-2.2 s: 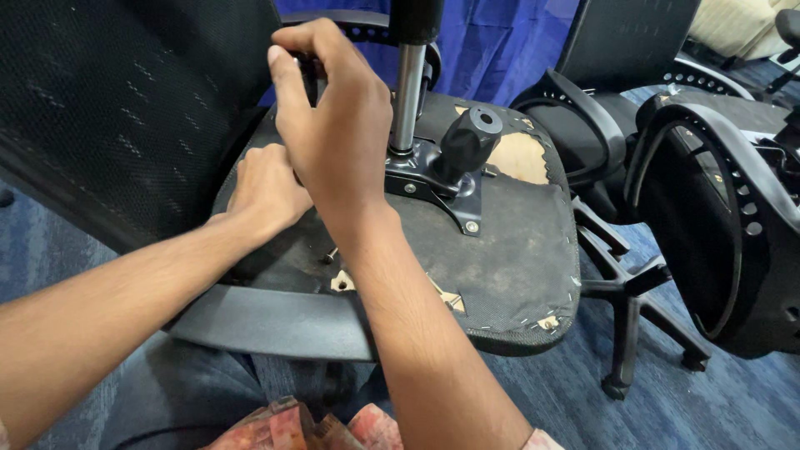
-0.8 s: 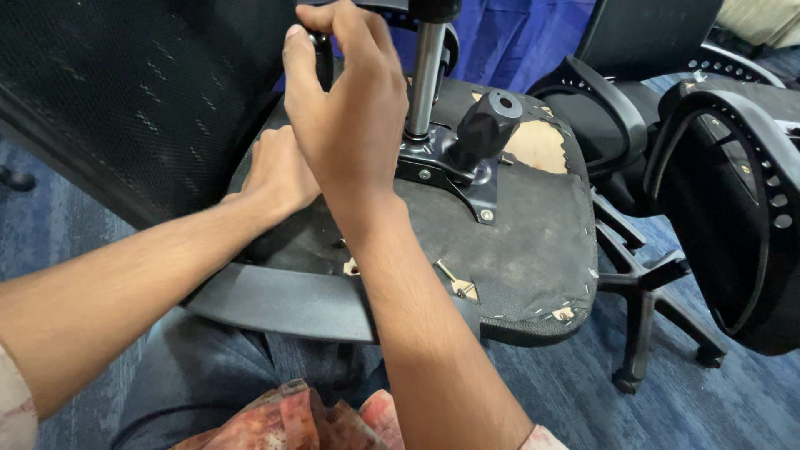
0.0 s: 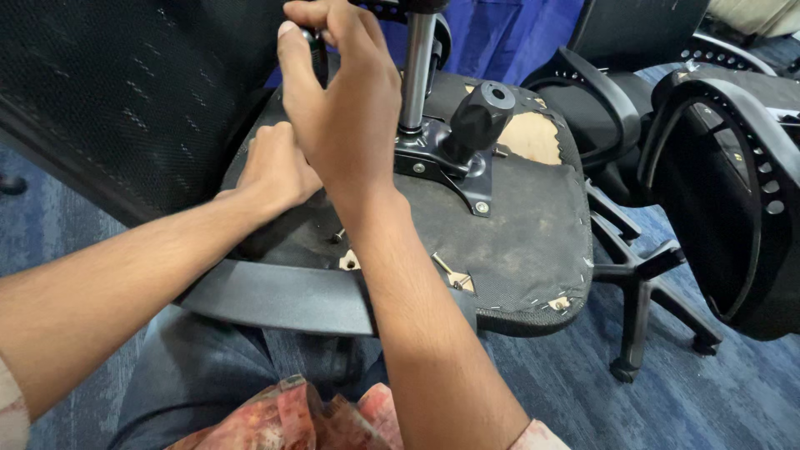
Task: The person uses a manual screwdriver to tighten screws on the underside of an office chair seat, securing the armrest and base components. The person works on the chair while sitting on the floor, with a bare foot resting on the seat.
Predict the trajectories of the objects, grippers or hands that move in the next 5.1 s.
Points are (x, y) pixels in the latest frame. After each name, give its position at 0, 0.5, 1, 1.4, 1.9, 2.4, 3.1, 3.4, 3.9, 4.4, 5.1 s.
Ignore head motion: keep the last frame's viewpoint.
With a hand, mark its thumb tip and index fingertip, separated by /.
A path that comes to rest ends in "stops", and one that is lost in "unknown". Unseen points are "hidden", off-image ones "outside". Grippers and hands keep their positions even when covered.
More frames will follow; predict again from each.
black-handled screwdriver: (319, 60) (314, 61) (307, 58) (312, 58) (307, 61) (310, 63) (304, 60) (298, 62) (317, 56) (302, 60) (297, 63)
left hand: (337, 162)/(313, 158) (333, 155)/(313, 150) (333, 157)/(317, 146) (333, 161)/(311, 150) (331, 156)/(320, 148) (332, 147)/(319, 133) (323, 142)/(309, 133) (335, 143)/(322, 128) (329, 155)/(314, 147) (330, 149)/(317, 132) (329, 149)/(317, 141)
right hand: (285, 20)/(296, 16) (281, 23)/(289, 19) (278, 48)/(296, 24) (282, 45)/(299, 30) (274, 45)/(299, 38) (281, 26)/(295, 26) (269, 51)/(294, 36) (259, 34)/(283, 30) (281, 35)/(307, 30) (268, 29)/(288, 23) (256, 45)/(278, 47)

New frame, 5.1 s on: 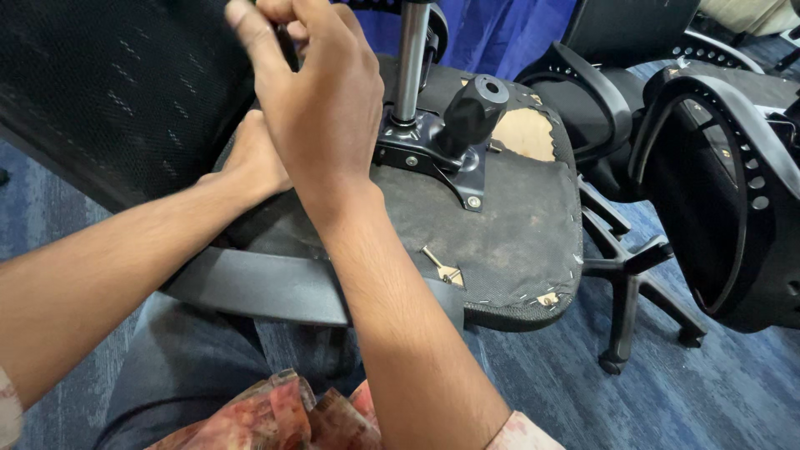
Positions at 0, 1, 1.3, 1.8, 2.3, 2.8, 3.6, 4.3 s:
black-handled screwdriver: (289, 50) (309, 45) (304, 37) (287, 34) (280, 43) (284, 39) (288, 47) (298, 47)
left hand: (322, 141)/(309, 133) (328, 157)/(304, 149) (312, 170)/(307, 159) (322, 161)/(299, 150) (330, 142)/(308, 123) (324, 139)/(310, 133) stops
right hand: (246, 30)/(268, 32) (270, 4)/(289, 7) outside (251, 14)/outside (239, 28)/(256, 15) (254, 15)/(270, 3) (256, 25)/(278, 23) (257, 26)/(280, 19)

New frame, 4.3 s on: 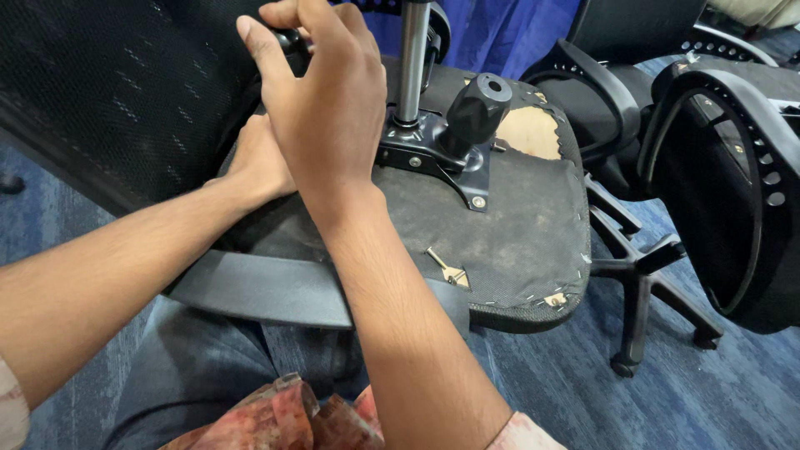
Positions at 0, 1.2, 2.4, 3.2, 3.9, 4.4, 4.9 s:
black-handled screwdriver: (295, 54) (301, 53) (299, 53) (283, 60) (280, 67) (281, 56) (282, 45)
left hand: (327, 144)/(314, 135) (325, 146)/(308, 139) (328, 143)/(312, 135) (330, 140)/(319, 126) (326, 147)/(312, 130) (319, 166)/(302, 142) (304, 176)/(302, 159)
right hand: (255, 34)/(278, 26) (269, 22)/(279, 26) (265, 31)/(285, 26) (248, 43)/(275, 16) (233, 44)/(260, 25) (246, 47)/(258, 32) (246, 29)/(270, 11)

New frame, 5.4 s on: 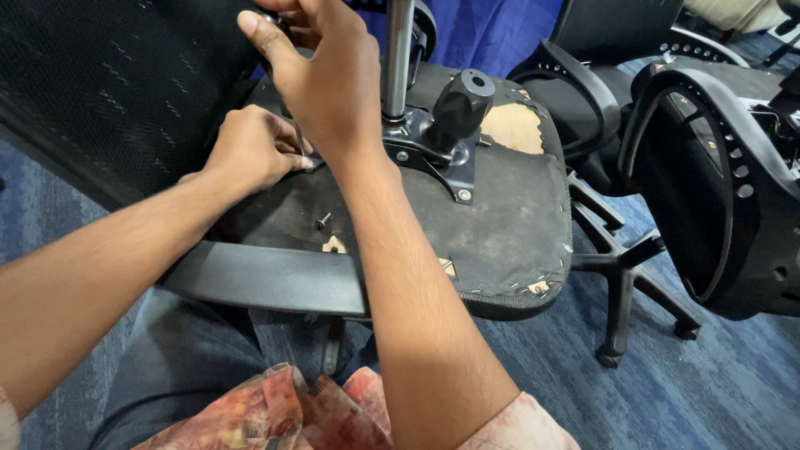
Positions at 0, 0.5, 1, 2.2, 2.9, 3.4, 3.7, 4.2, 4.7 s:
black-handled screwdriver: (278, 37) (282, 34) (253, 37) (287, 34) (288, 33) (303, 34) (300, 34) (289, 38) (285, 41)
left hand: (307, 165)/(303, 150) (297, 167)/(305, 153) (315, 133)/(299, 128) (318, 146)/(295, 137) (320, 144)/(299, 134) (323, 148)/(302, 143) (320, 148)/(298, 142) (320, 142)/(300, 134) (316, 136)/(302, 126)
right hand: (250, 18)/outside (246, 8)/(281, 14) (218, 19)/(240, 3) (249, 4)/outside (251, 18)/outside (273, 17)/outside (271, 20)/outside (248, 17)/outside (250, 32)/(276, 12)

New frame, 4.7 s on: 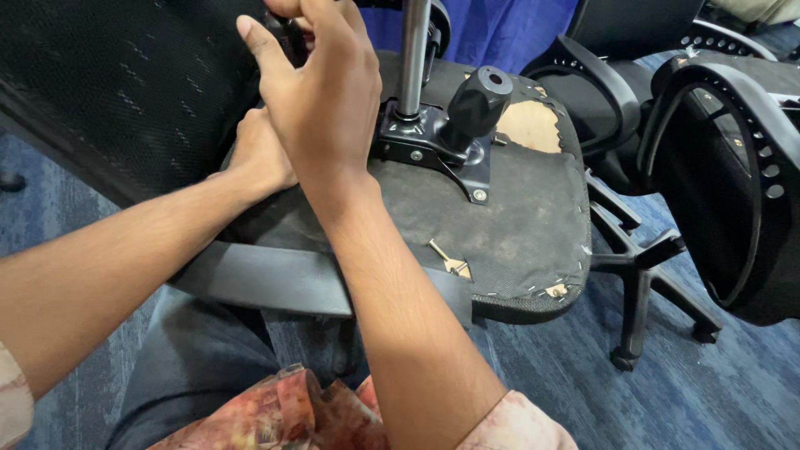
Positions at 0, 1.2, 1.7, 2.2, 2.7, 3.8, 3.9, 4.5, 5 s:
black-handled screwdriver: (290, 42) (297, 42) (288, 34) (292, 31) (285, 27) (276, 85) (278, 85) (267, 44) (299, 34)
left hand: (321, 137)/(307, 128) (320, 135)/(302, 130) (316, 163)/(310, 144) (321, 161)/(307, 149) (321, 163)/(312, 156) (303, 168)/(312, 156) (303, 170)/(311, 156) (330, 143)/(308, 131) (326, 157)/(306, 153)
right hand: (254, 34)/(281, 13) (257, 18)/(287, 2) (271, 40)/outside (261, 20)/outside (256, 24)/outside (236, 29)/outside (241, 30)/outside (239, 36)/(245, 15) (261, 23)/(299, 1)

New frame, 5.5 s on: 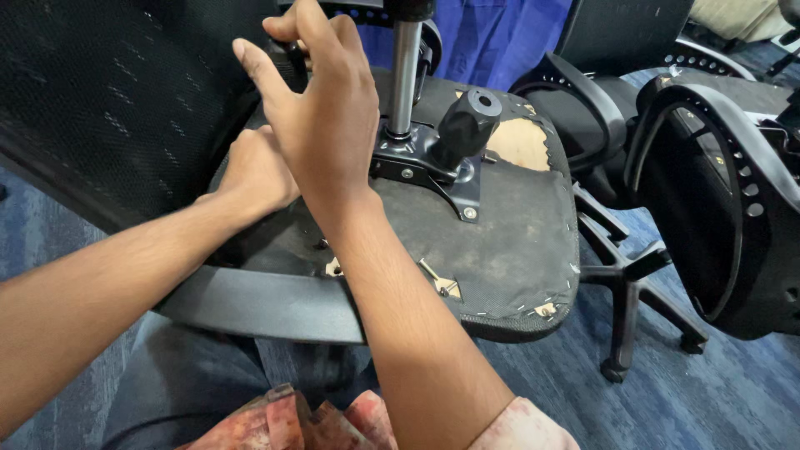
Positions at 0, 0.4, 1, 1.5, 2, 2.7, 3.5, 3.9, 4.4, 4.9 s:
black-handled screwdriver: (290, 66) (290, 59) (270, 61) (271, 63) (267, 54) (275, 62) (281, 60) stops
left hand: (312, 160)/(298, 153) (321, 158)/(301, 152) (318, 149)/(303, 136) (315, 152)/(298, 141) (316, 174)/(298, 159) (327, 152)/(311, 148) (317, 150)/(301, 144) (315, 151)/(303, 146) (330, 152)/(313, 124) (317, 146)/(304, 137)
right hand: (251, 60)/(282, 41) (256, 52)/(276, 29) (235, 36)/(252, 12) (232, 47)/(255, 19) (230, 43)/(234, 20) (231, 53)/(257, 19) (244, 47)/(267, 21) (243, 33)/(266, 27) (242, 47)/(261, 27) (247, 36)/(264, 17)

